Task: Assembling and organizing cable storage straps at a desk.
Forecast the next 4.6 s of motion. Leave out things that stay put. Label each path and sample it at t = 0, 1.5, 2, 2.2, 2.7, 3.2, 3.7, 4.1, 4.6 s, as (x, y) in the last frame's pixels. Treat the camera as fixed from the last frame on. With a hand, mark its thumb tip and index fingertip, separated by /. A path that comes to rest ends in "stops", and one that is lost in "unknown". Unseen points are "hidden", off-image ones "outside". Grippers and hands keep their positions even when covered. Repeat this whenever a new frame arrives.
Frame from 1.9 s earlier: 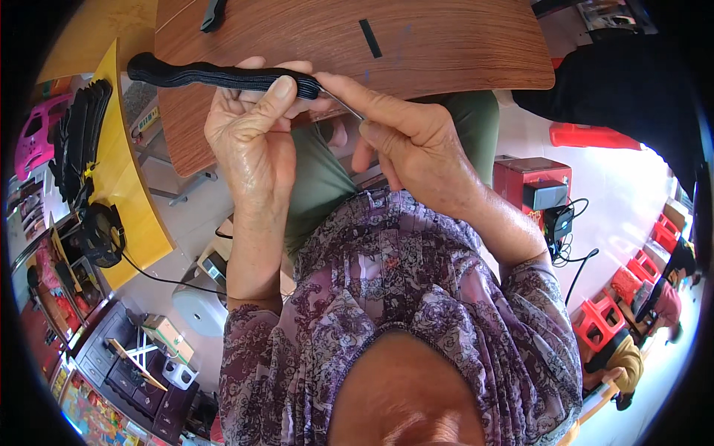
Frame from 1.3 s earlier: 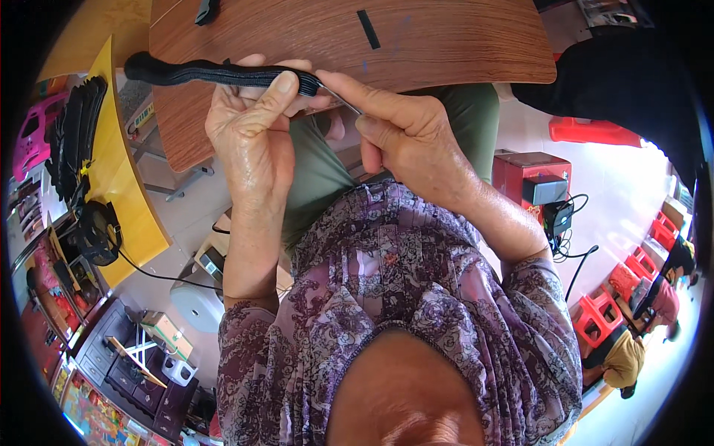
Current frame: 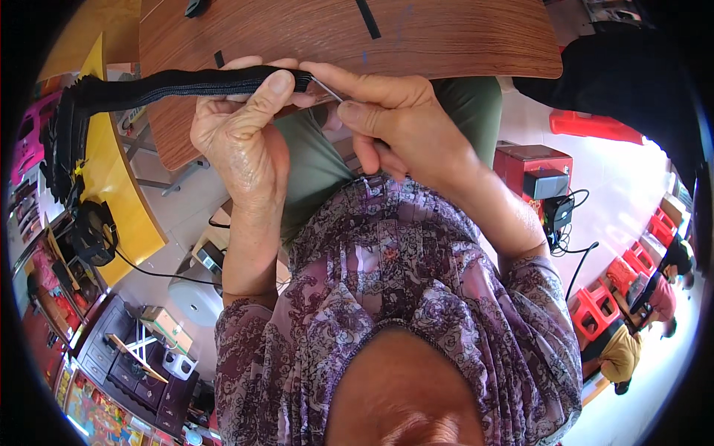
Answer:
bundle of black straps: (195, 81) (242, 40) (268, 39) (257, 46) (259, 36) (250, 50) (266, 35) (277, 36) (294, 50)
thin metal pick tool: (334, 95) (338, 81) (342, 81) (342, 76) (342, 62) (372, 38) (340, 55) (358, 72) (369, 57)
left hand: (282, 73)/(258, 60) (299, 46)/(298, 56) (298, 45)/(313, 53) (301, 44)/(307, 44) (313, 56)/(312, 28) (323, 71)/(318, 24) (316, 60)/(332, 32) (344, 85)/(348, 51) (324, 102)/(355, 71)
right hand: (343, 115)/(310, 75) (350, 97)/(321, 68) (352, 96)/(325, 71) (357, 83)/(329, 59) (355, 76)/(325, 48) (381, 54)/(360, 23) (353, 66)/(343, 58) (359, 74)/(363, 70) (352, 91)/(353, 87)

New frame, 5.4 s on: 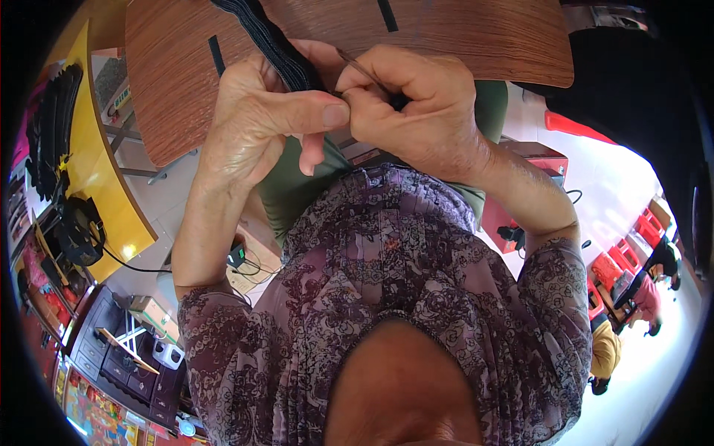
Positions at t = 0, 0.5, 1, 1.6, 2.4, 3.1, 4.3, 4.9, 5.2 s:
bundle of black straps: (273, 45) (389, 34) outside (263, 10) (210, 71) (250, 145) (126, 99) (165, 74) (164, 88)
thin metal pick tool: (368, 76) (433, 24) (432, 43) (338, 138) (272, 129) outside outside (307, 98) (307, 102)
left hand: (340, 108)/(340, 64) (254, 26)/(332, 40) (359, 31)/(356, 3) (315, 109)/(310, 63) (249, 134)/(248, 94) (232, 299)/(239, 235) (148, 176)/(171, 118) (198, 70)/(221, 67) (213, 69)/(226, 77)
right hand: (352, 94)/(359, 98) (409, 42)/(402, 38) (397, 98)/(414, 60) (360, 124)/(364, 121) (288, 158)/(285, 130) outside outside (366, 118)/(288, 68) (365, 124)/(289, 68)

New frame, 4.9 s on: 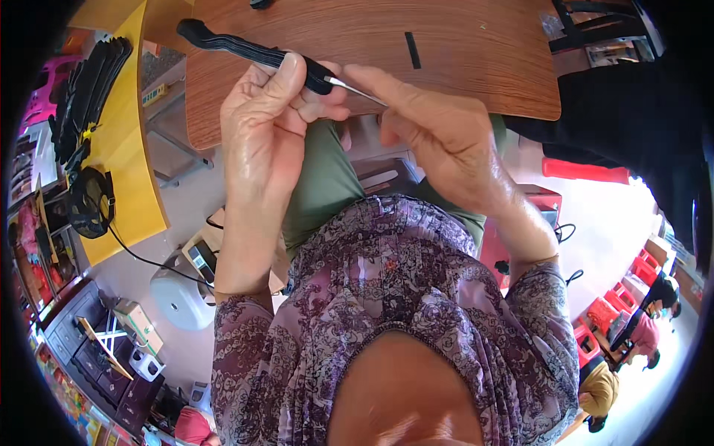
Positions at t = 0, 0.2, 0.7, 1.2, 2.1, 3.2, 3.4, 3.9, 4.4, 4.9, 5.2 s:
bundle of black straps: (254, 52) (251, 63) (238, 64) (215, 84) (223, 80) (238, 75) (238, 64) (252, 57) (276, 48) (289, 26) (276, 30)
thin metal pick tool: (363, 95) (361, 99) (362, 104) (348, 108) (344, 104) (335, 97) (348, 90) hidden hidden hidden (370, 88)
left hand: (283, 58)/(296, 63) (295, 60)/(299, 71) (293, 65)/(293, 67) (297, 74)/(283, 67) (294, 73)/(279, 65) (289, 74)/(284, 68) (299, 67)/(290, 59) (322, 79)/(314, 72) (329, 75)/(320, 72) (334, 43)/(334, 39) (336, 49)/(327, 46)
right hand: (399, 119)/(357, 69) (398, 124)/(357, 69) (385, 127)/(348, 77) (368, 133)/(332, 88) (360, 133)/(320, 80) (350, 123)/(322, 75) (358, 114)/(330, 65) (403, 115)/(348, 75) (409, 116)/(354, 76) (397, 100)/(370, 47) (376, 112)/(355, 62)

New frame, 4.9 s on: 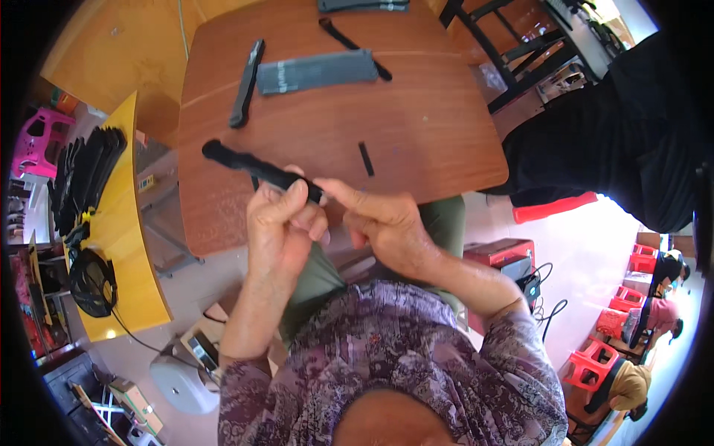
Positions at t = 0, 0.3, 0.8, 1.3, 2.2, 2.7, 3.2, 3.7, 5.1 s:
bundle of black straps: (262, 169) (254, 172) (267, 163) (276, 158) (296, 167) (289, 167) (304, 174) (299, 157) (232, 251)
thin metal pick tool: hidden (330, 208) (338, 204) (342, 191) (353, 163) (342, 164) (356, 232) (327, 221) (378, 112)
left hand: (296, 184)/(296, 175) (298, 187)/(292, 182) (304, 183)/(301, 173) (304, 184)/(300, 175) (314, 169)/(312, 177) (314, 178)/(316, 173) (337, 231)/(336, 205) (326, 232)/(332, 199) (191, 338)/(209, 321)
right hand: (352, 216)/(323, 180) (337, 228)/(315, 189) (349, 233)/(325, 186) (348, 233)/(322, 186) (351, 191)/(337, 172) (345, 183)/(339, 180) (351, 233)/(352, 230) (339, 241)/(336, 220) (356, 136)/(356, 140)

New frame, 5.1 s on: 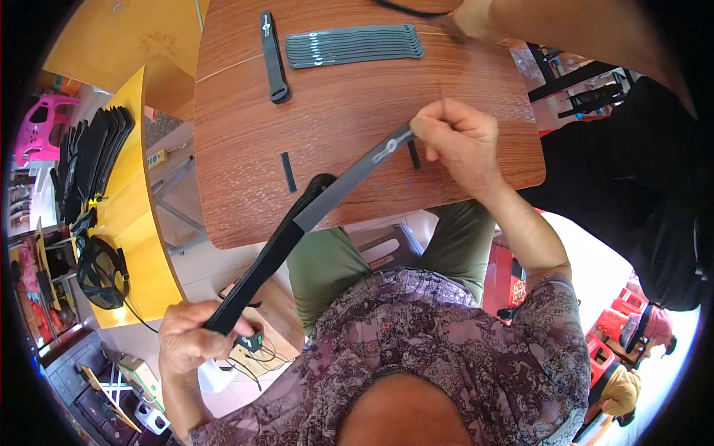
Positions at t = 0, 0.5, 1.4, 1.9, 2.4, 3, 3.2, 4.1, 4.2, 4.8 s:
bundle of black straps: (271, 254) (125, 216) outside outside outside hidden hidden hidden hidden hidden
thin metal pick tool: (443, 100) hidden hidden (477, 141) (463, 122) (459, 98) (452, 69) (402, 71) (401, 81) (400, 79)
single black and gray strap: (355, 176) (449, 77) (483, 64) (465, 77) (466, 68) (458, 61) (458, 61) hidden hidden hidden
fanned stack of gray logo straps: (354, 45) (354, 45) (354, 45) (354, 45) (364, 59) (340, 23) (316, 72) (292, 122) (299, 130) (314, 155)
left hand: (223, 347)/(241, 326) (128, 302)/(147, 281) outside/(296, 0) (329, 17)/(318, 8) (356, 59)/(350, 33) (336, 5)/(333, 1) (291, 39)/(295, 30) (253, 115)/(252, 97) (257, 125)/(256, 106) (271, 157)/(267, 135)
right hand: (417, 124)/(415, 128) (497, 88)/(494, 93) (528, 99)/(537, 89) (492, 138)/(491, 121) (475, 128)/(478, 119) (463, 112)/(470, 111) (454, 85)/(463, 86) (430, 78)/(417, 68) (433, 86)/(418, 75) (423, 73)/(417, 62)

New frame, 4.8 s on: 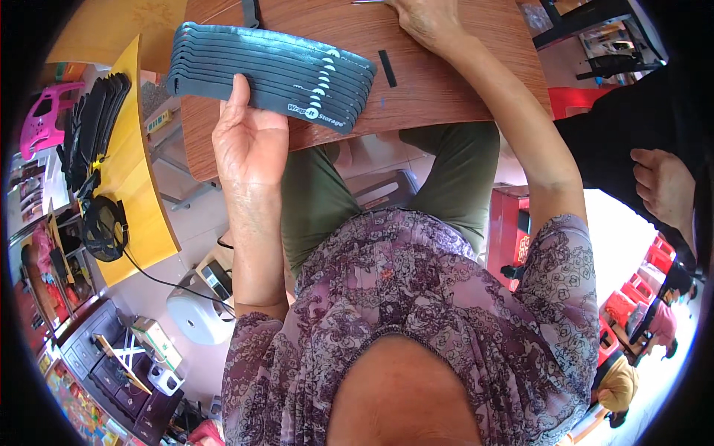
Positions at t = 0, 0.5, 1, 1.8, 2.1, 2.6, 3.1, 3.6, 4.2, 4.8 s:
fanned stack of gray logo straps: (271, 71) (292, 74) (307, 85) (322, 98) (318, 99) (322, 100) (325, 97) (333, 90) (354, 88) (356, 96)
left hand: (232, 80)/(231, 63) (252, 78)/(248, 61) (262, 90)/(261, 69) (332, 173)/(320, 154) (382, 173)/(347, 144) (387, 167)/(340, 136) (397, 151)/(358, 120) (397, 147)/(358, 118) (382, 147)/(359, 119) (366, 149)/(353, 130)
right hand: outside (386, 83)/(375, 75) (399, 97)/(389, 95) (406, 104)/(394, 101) (405, 111)/(393, 107) (406, 111)/(396, 109) (397, 122)/(387, 120) (395, 124)/(385, 120) (392, 123)/(382, 117) (381, 139)/(369, 126)

